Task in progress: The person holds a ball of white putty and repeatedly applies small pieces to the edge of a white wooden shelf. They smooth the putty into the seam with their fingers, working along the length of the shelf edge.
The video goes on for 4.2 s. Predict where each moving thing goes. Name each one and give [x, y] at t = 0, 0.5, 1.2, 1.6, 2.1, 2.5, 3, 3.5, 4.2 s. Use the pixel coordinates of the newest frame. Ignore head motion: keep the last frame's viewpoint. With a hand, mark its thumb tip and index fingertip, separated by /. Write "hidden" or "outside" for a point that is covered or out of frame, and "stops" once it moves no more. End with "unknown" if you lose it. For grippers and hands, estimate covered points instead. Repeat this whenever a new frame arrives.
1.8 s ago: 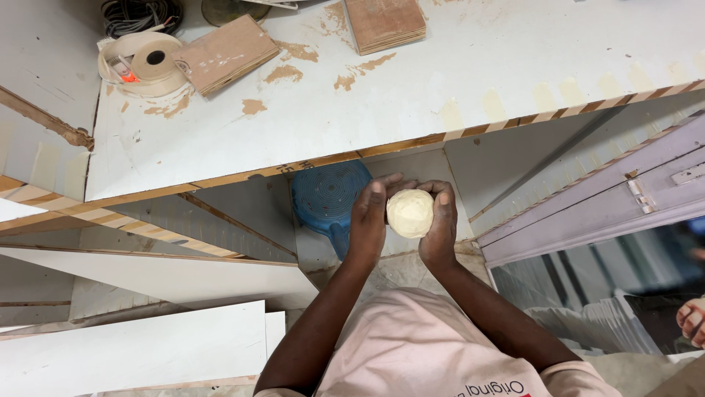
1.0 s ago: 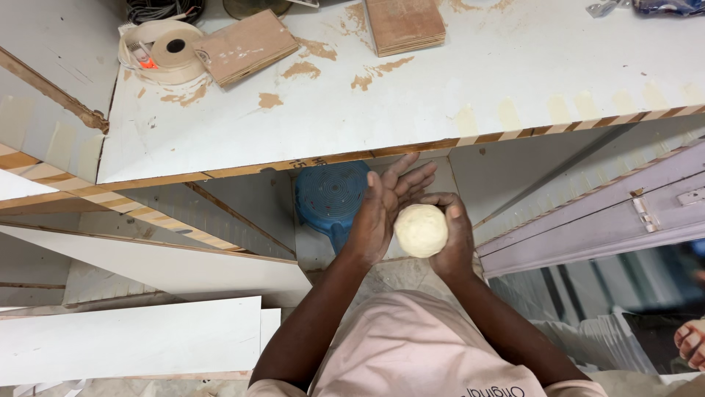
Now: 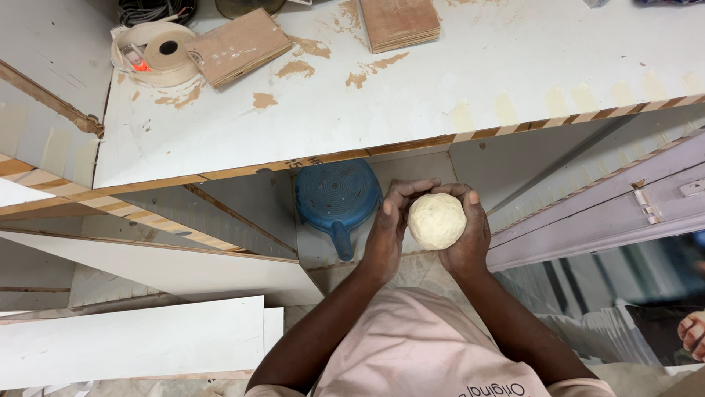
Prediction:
cream-white ball: [436, 221] [418, 223] [411, 230] [413, 233] [415, 233] [412, 231] [416, 226] [419, 223] [407, 212]
masking tape strip: [462, 118] [462, 118] [462, 118] [462, 118] [464, 118] [469, 120] [466, 122] [463, 135] [453, 145]
left hand: [384, 205]/[429, 185] [380, 195]/[417, 199] [381, 195]/[412, 204] [387, 198]/[415, 209] [389, 198]/[418, 210] [386, 198]/[411, 208] [392, 203]/[410, 202] [408, 210]/[415, 199] [401, 211]/[398, 182]
right hand: [479, 194]/[442, 192] [421, 243]/[430, 198] [505, 97]/[486, 96] [494, 100]/[475, 99] [469, 101]/[473, 96] [500, 94]/[507, 90] [471, 117]/[473, 104] [475, 140]/[477, 136] [451, 156]/[450, 152]

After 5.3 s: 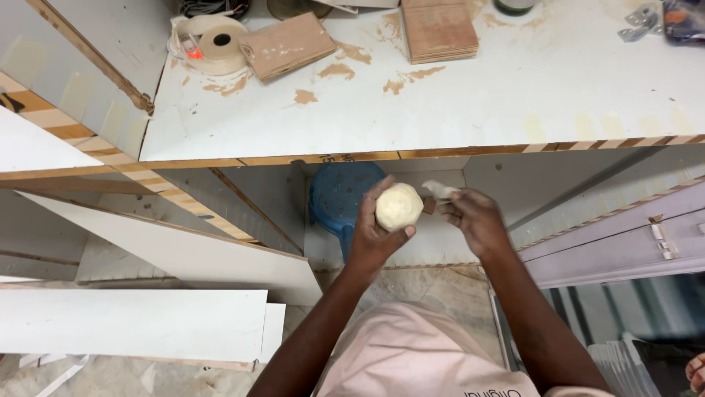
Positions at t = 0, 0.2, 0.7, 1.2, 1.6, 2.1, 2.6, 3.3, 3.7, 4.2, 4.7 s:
cream-white ball: [399, 207] [398, 204] [410, 205] [413, 207] [418, 207] [424, 209] [436, 210] [434, 226] [431, 224] [426, 237] [425, 240]
masking tape strip: [438, 190] [446, 208] [430, 214] [435, 218] [439, 217] [443, 215] hidden hidden hidden hidden hidden
left hand: [413, 228]/[389, 181] [414, 230]/[389, 181] [420, 218]/[405, 184] [422, 209]/[407, 187] [410, 203]/[410, 187] [411, 207]/[412, 188] [428, 212]/[422, 188] [414, 206]/[427, 203] [402, 194]/[427, 200] [409, 201]/[426, 188] [401, 201]/[433, 213]
right hand: [456, 195]/[450, 197] [476, 214]/[467, 213] [455, 220]/[441, 219] [458, 223]/[446, 222] [457, 221]/[447, 223] [451, 215]/[447, 220] [446, 222]/[464, 190] [465, 207]/[447, 205] [470, 206]/[441, 200] [438, 221]/[430, 217] [524, 146]/[512, 144]

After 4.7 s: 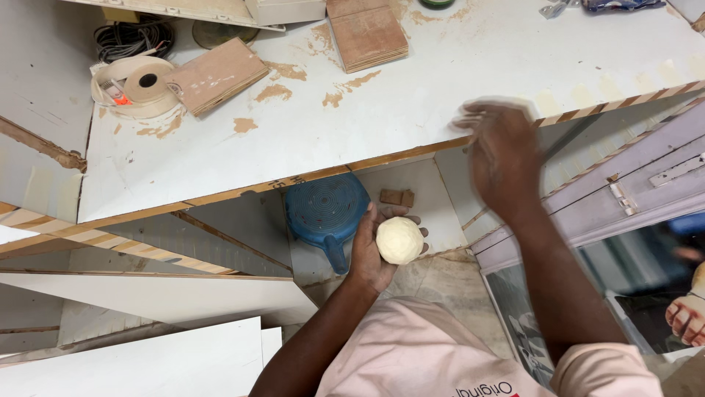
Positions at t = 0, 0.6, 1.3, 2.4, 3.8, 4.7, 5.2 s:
cream-white ball: [399, 240] [410, 245] [406, 243] [420, 232] [396, 209] [399, 214] [413, 211]
masking tape strip: [478, 123] [478, 123] [478, 124] [483, 139] [435, 215] [413, 221] [427, 219]
left hand: [369, 206]/[402, 211] [386, 215]/[408, 222] [385, 218]/[403, 221] [404, 222]/[415, 214] [398, 229]/[389, 187] [381, 209]/[393, 196] [392, 203]/[404, 194]
right hand: [473, 136]/[461, 136] [494, 98]/[483, 107] [488, 113]/[491, 105] [500, 146]/[499, 140] [463, 221]/[450, 221] [435, 226]/[429, 228] [441, 220]/[438, 219]

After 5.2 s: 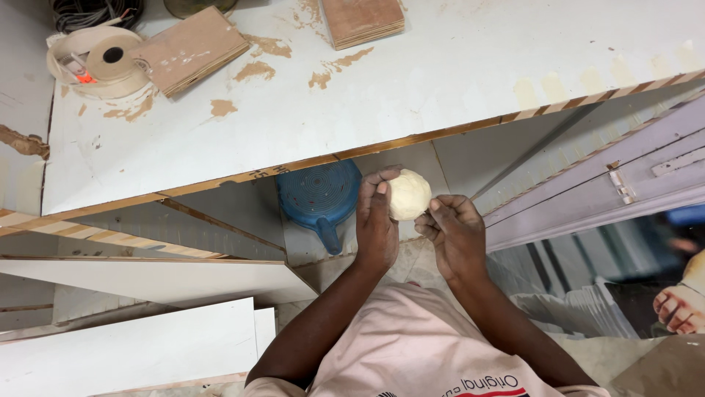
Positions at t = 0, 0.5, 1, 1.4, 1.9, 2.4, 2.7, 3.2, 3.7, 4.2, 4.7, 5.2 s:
cream-white ball: [408, 195] [434, 201] [430, 213] [419, 215] [408, 227] [424, 233] [458, 204] [511, 183] [503, 179] [453, 191] [454, 190] [455, 177]
masking tape strip: [525, 94] [525, 94] [525, 94] [525, 94] [525, 94] [525, 94] [553, 75] [582, 60] [585, 73] [529, 126] [517, 157] [509, 177]
left hand: [385, 187]/[399, 177] [415, 195]/[426, 183] [407, 190]/[420, 190] [395, 183]/[416, 182] [381, 181]/[411, 193] [411, 199]/[426, 206] [447, 174]/[457, 181] [495, 153]/[504, 159] [502, 164]/[497, 157] [435, 176]/[446, 169] [430, 179]/[445, 163] [431, 175]/[445, 161]
right hand: [437, 204]/[435, 203] [451, 215]/[472, 169] [457, 199]/[430, 188] [437, 200]/[423, 189] [505, 118]/[504, 114] [535, 77]/[544, 74] [545, 85]/[552, 75] [534, 88]/[536, 69] [549, 118]/[551, 113] [518, 169]/[511, 162] [498, 153]/[493, 147] [520, 198]/[515, 197]

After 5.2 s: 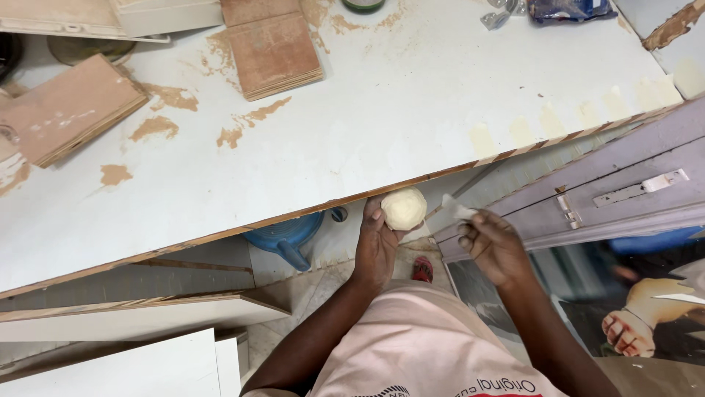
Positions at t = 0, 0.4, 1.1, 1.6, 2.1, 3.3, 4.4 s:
cream-white ball: [403, 208] [412, 212] [407, 210] [412, 210] [413, 211] [432, 236] [434, 220]
masking tape strip: [457, 207] [434, 218] [428, 212] [433, 204] [440, 208] hidden hidden
masking tape strip: [481, 141] [481, 141] [481, 141] [481, 141] [481, 141] [481, 141] [513, 146]
left hand: [377, 210]/[393, 190] [397, 226]/[401, 192] [398, 205]/[402, 191] [402, 210]/[401, 200] [399, 208]/[400, 200] [412, 197]/[425, 203] [423, 208]/[433, 191]
right hand: [475, 219]/[470, 218] [466, 230]/[455, 229] [447, 224]/[445, 225] [436, 218]/[435, 219] [438, 216]/[436, 214] [455, 214]/[441, 211] [532, 147]/[537, 144]

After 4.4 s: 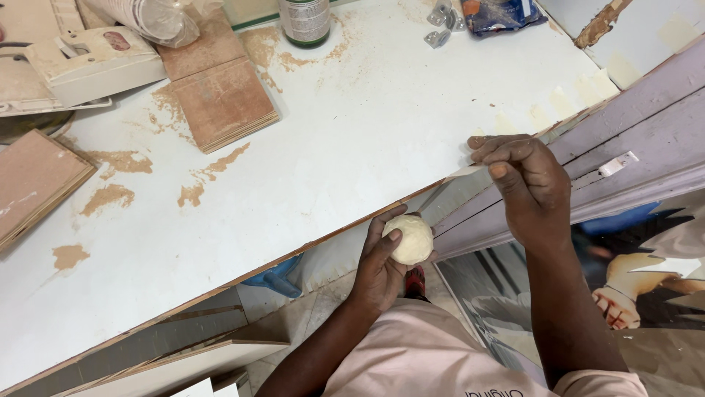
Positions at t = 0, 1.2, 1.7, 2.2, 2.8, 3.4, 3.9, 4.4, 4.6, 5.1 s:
cream-white ball: [408, 239] [405, 237] [400, 244] [405, 245] [402, 226] [408, 222] [419, 225] [414, 223] [424, 225] [427, 236]
masking tape strip: [468, 170] [447, 198] [447, 196] [434, 212] [421, 231] [421, 227] [435, 235] [435, 236] [441, 238] hidden
left hand: [395, 230]/[403, 210] [380, 222]/[401, 210] [374, 231]/[394, 216] [380, 237]/[395, 213] [396, 231]/[395, 204] [394, 211]/[392, 200] [419, 221]/[417, 214] [414, 219]/[407, 202] [426, 225]/[419, 206] [403, 224]/[417, 214]
right hand: [486, 163]/[491, 159] [460, 216]/[454, 210] [441, 196]/[431, 180] [403, 203]/[407, 192] [447, 234]/[439, 238] [445, 231]/[438, 236] [461, 240]/[444, 243] [472, 233]/[454, 217] [443, 230]/[432, 211] [459, 228]/[437, 216]

